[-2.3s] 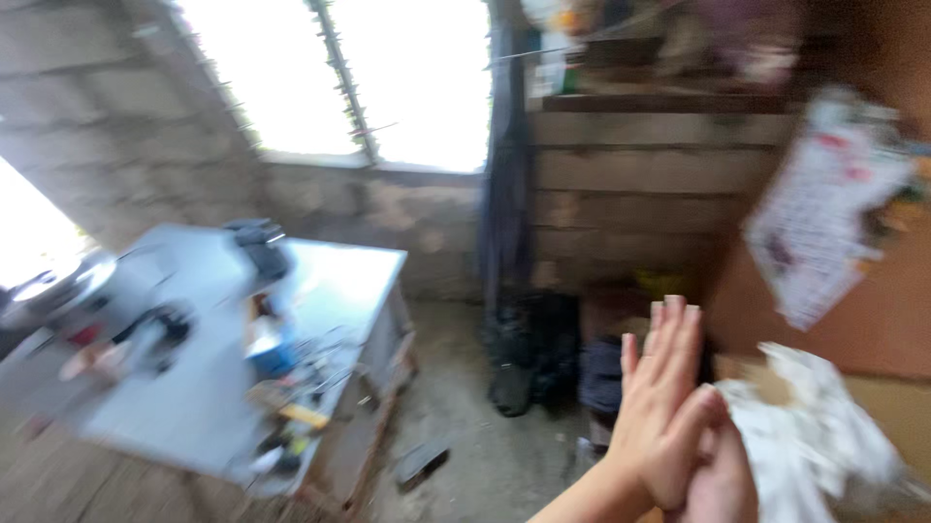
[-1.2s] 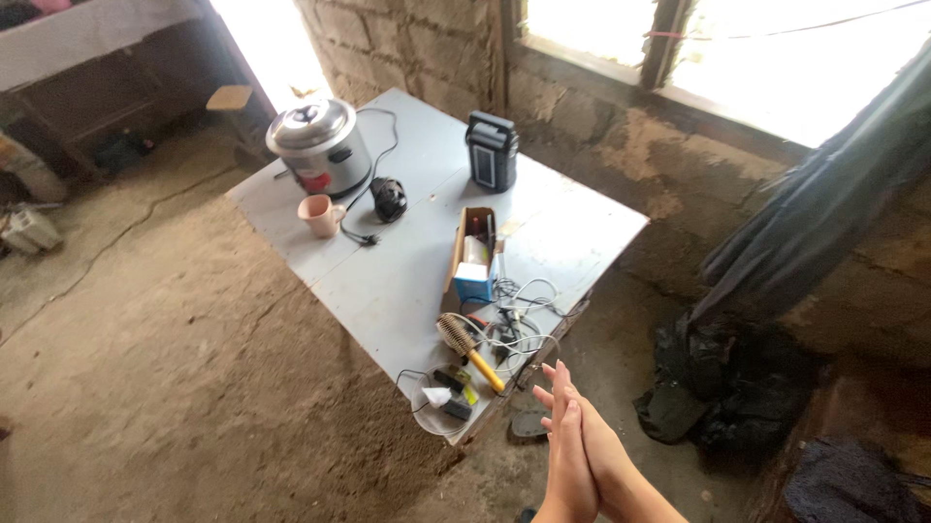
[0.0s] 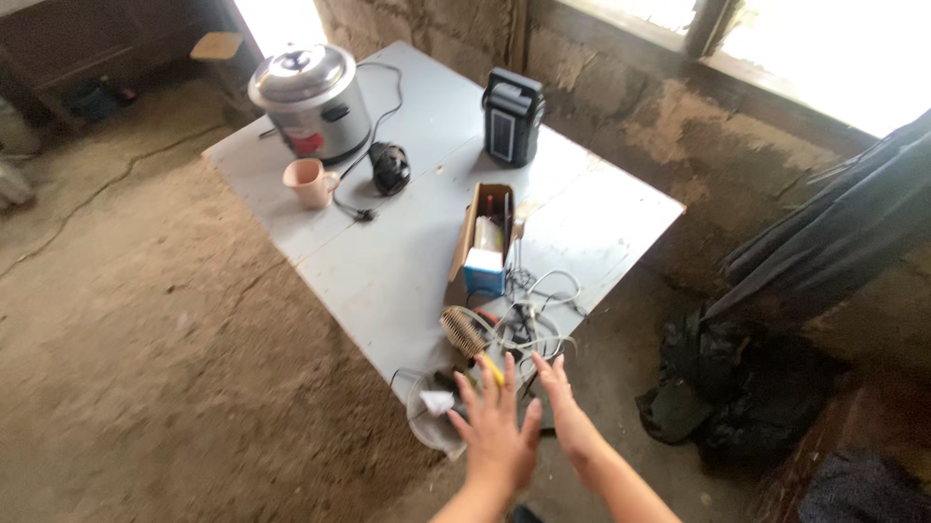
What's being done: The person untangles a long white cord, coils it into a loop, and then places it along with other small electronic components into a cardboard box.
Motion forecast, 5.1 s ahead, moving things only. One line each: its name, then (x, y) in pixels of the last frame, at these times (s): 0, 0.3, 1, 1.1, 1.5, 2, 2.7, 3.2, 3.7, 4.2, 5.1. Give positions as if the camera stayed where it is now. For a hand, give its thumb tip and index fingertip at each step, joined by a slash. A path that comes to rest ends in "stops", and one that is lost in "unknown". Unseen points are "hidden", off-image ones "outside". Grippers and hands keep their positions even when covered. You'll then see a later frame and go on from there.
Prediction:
black headlamp with orange rim: (482, 309) (482, 309) (493, 304) (496, 294) (485, 271) (456, 283) (472, 300) outside hidden hidden hidden
left hand: (539, 401)/(508, 353) (515, 343)/(499, 301) (491, 316)/(485, 303) (496, 305)/(486, 292) (486, 269)/(470, 253) (434, 276)/(433, 274) (449, 276)/(477, 279) outside unknown
right hand: (548, 370)/(533, 352) (545, 355)/(540, 336) (496, 410)/(509, 379) (494, 404)/(508, 378) (485, 400)/(505, 364) (476, 430)/(481, 380) (523, 370)/(509, 368) outside unknown

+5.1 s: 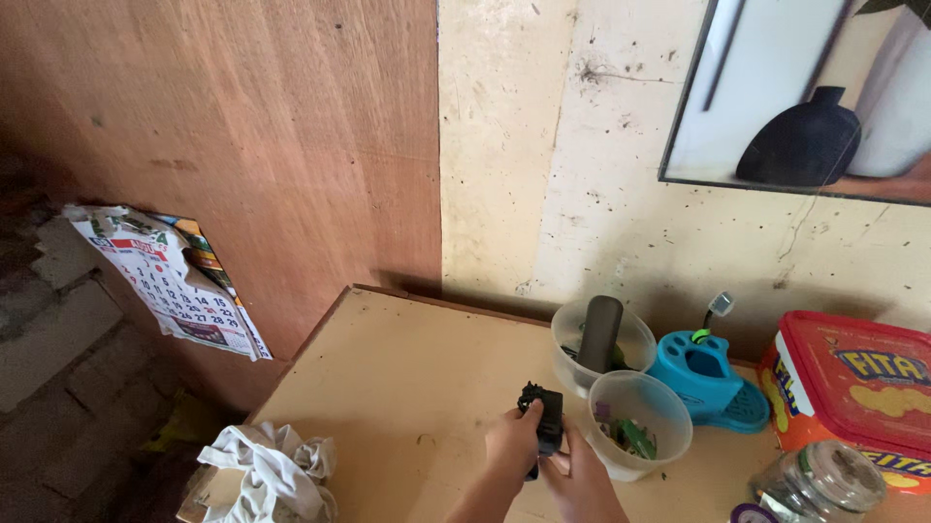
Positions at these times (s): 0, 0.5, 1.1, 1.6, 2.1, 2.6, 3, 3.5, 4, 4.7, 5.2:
black headlamp with orange rim: (541, 418) (551, 425) (664, 511) (694, 505) stops
clear plastic tub with green bottle: (602, 346) (602, 346) (602, 346) (602, 346) (607, 337) (591, 331) (569, 333) (481, 427) (499, 417) stops
clear plastic tub with small items: (637, 424) (637, 424) (637, 424) (637, 424) (637, 424) (637, 424) (637, 424) (637, 424) (637, 424) (661, 412) (700, 409)
dark gray glasses case: (598, 334) (598, 334) (598, 334) (598, 334) (598, 334) (598, 334) (598, 334) (474, 401) (533, 330) (695, 383) (724, 389)
left hand: (536, 402)/(535, 424) (545, 409)/(541, 430) (655, 515)/(644, 519) (592, 427)/(567, 390) (419, 436)/(415, 396) (435, 422)/(431, 389) (471, 415)/(466, 389) (432, 420)/(424, 392) (450, 411)/(435, 386) (701, 470)/(624, 364) (756, 455)/(660, 375)
right hand: (540, 456)/(561, 414) (554, 459)/(572, 425) outside/(707, 511) (732, 450)/(745, 425) (530, 354)/(539, 311) (498, 378)/(510, 337) (518, 372)/(527, 360) (454, 400)/(480, 359) (518, 335)/(557, 272) (679, 370)/(740, 334) (763, 367)/(804, 380)

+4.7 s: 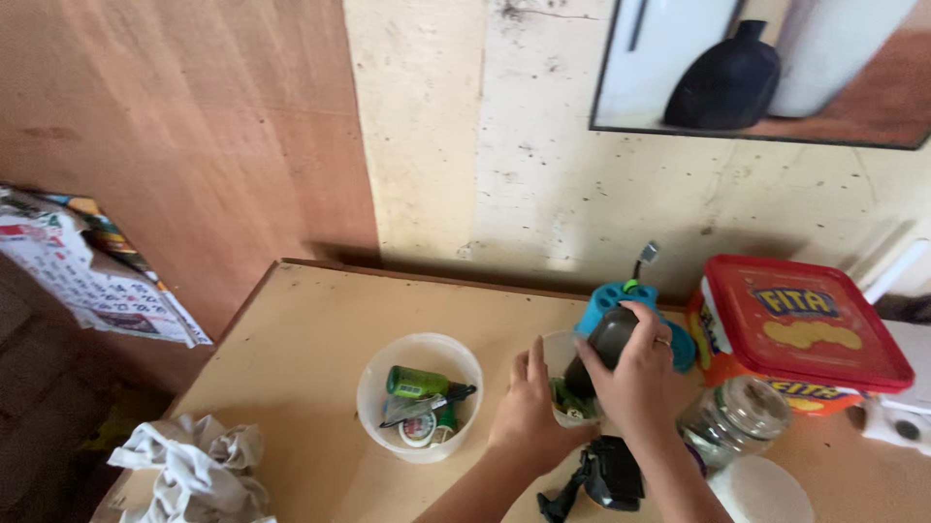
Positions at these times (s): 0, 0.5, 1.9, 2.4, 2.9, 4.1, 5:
clear plastic tub with small items: (572, 381) (608, 374) hidden hidden hidden hidden hidden
dark gray glasses case: (601, 350) (633, 353) hidden hidden hidden hidden hidden
left hand: (596, 435)/(529, 338) (644, 416)/(563, 346) outside outside outside unknown
right hand: (578, 340)/(631, 301) (658, 331)/(695, 340) outside outside outside outside outside

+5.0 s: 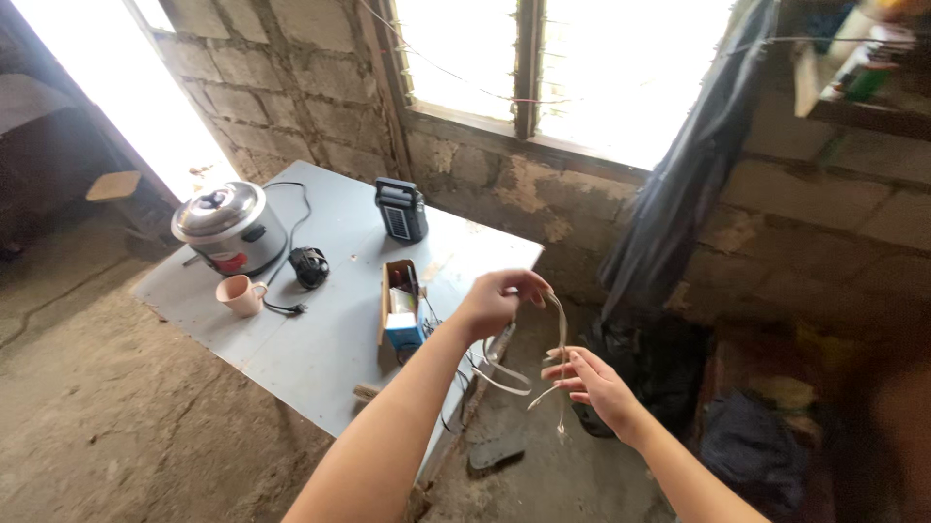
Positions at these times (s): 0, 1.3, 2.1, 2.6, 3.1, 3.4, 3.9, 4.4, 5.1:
flat white cord: (550, 331) (686, 422) outside outside outside outside outside outside (622, 353)
thin white cord: (559, 356) (703, 437) outside hidden hidden outside outside hidden hidden
left hand: (519, 297)/(544, 290) (666, 364)/(684, 370) unknown
right hand: (575, 355)/(553, 359) (683, 420)/(671, 393) outside unknown

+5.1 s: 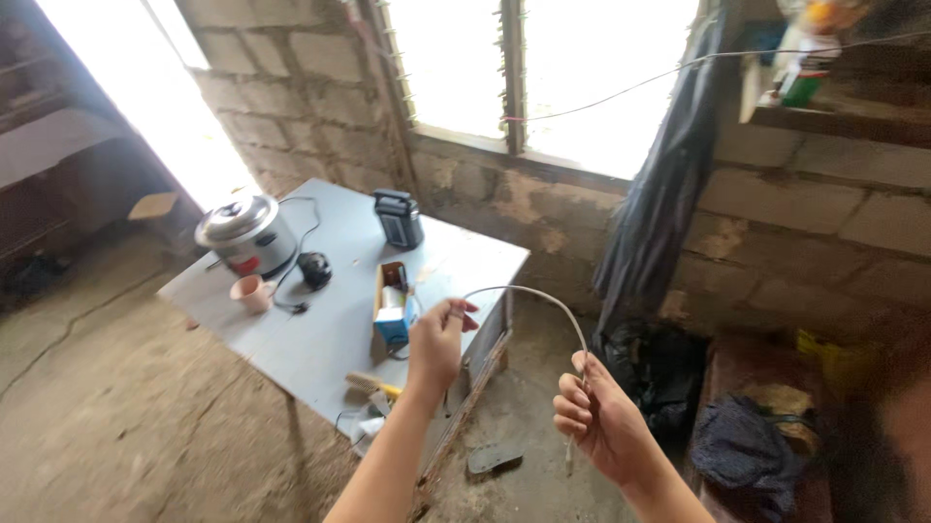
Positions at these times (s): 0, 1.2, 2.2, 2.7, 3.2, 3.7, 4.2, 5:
flat white cord: (531, 292) (550, 399) (561, 374) (590, 384) (595, 362) (628, 370) (589, 363) (724, 425)
left hand: (458, 304)/(471, 313) (541, 365)/(550, 375) (545, 396)/(549, 407) (580, 413)/(596, 425) (590, 429)/(597, 439) (595, 453)/(611, 465) (578, 417)/(587, 426) (724, 399)/(766, 415)
right hand: (588, 358)/(578, 371) (585, 345)/(541, 345) (560, 379)/(551, 398) (584, 365)/(573, 374) (596, 358)/(587, 357) (622, 368)/(608, 369) (591, 366)/(579, 360) (730, 429)/(699, 429)

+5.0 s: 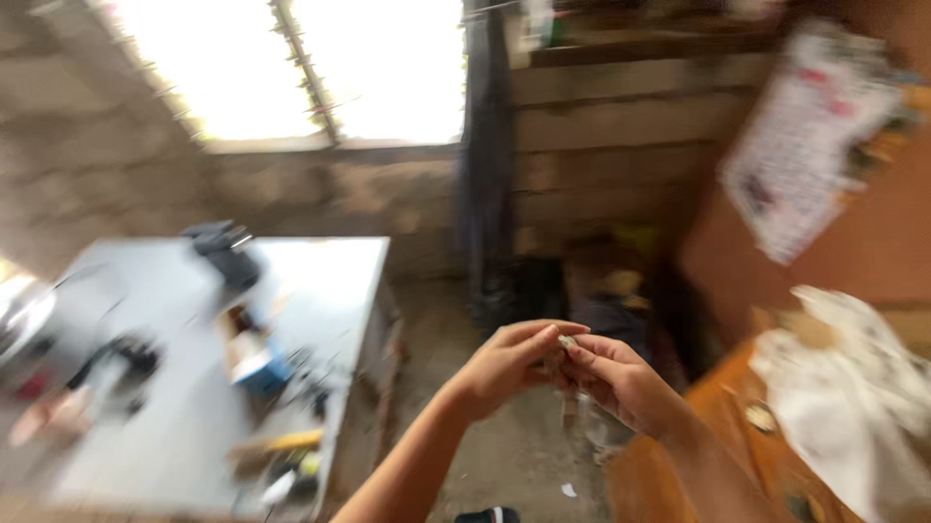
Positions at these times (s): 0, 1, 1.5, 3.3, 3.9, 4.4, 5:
flat white cord: (566, 346) outside outside hidden hidden hidden hidden
thin white cord: hidden outside outside (605, 227) (565, 322) (532, 322) (483, 322)
white cloth: (844, 392) (844, 392) (844, 392) (844, 392) (844, 392) (640, 382) (649, 403)
left hand: (556, 326)/(589, 325) outside outside (547, 235)/(522, 175) (573, 344)/(552, 364) (630, 399)/(636, 383) (404, 312)/(417, 306)
right hand: (572, 346)/(552, 356) outside outside (678, 247)/(657, 263) (736, 368)/(802, 320) (642, 431)/(653, 342) (629, 417)/(648, 354)

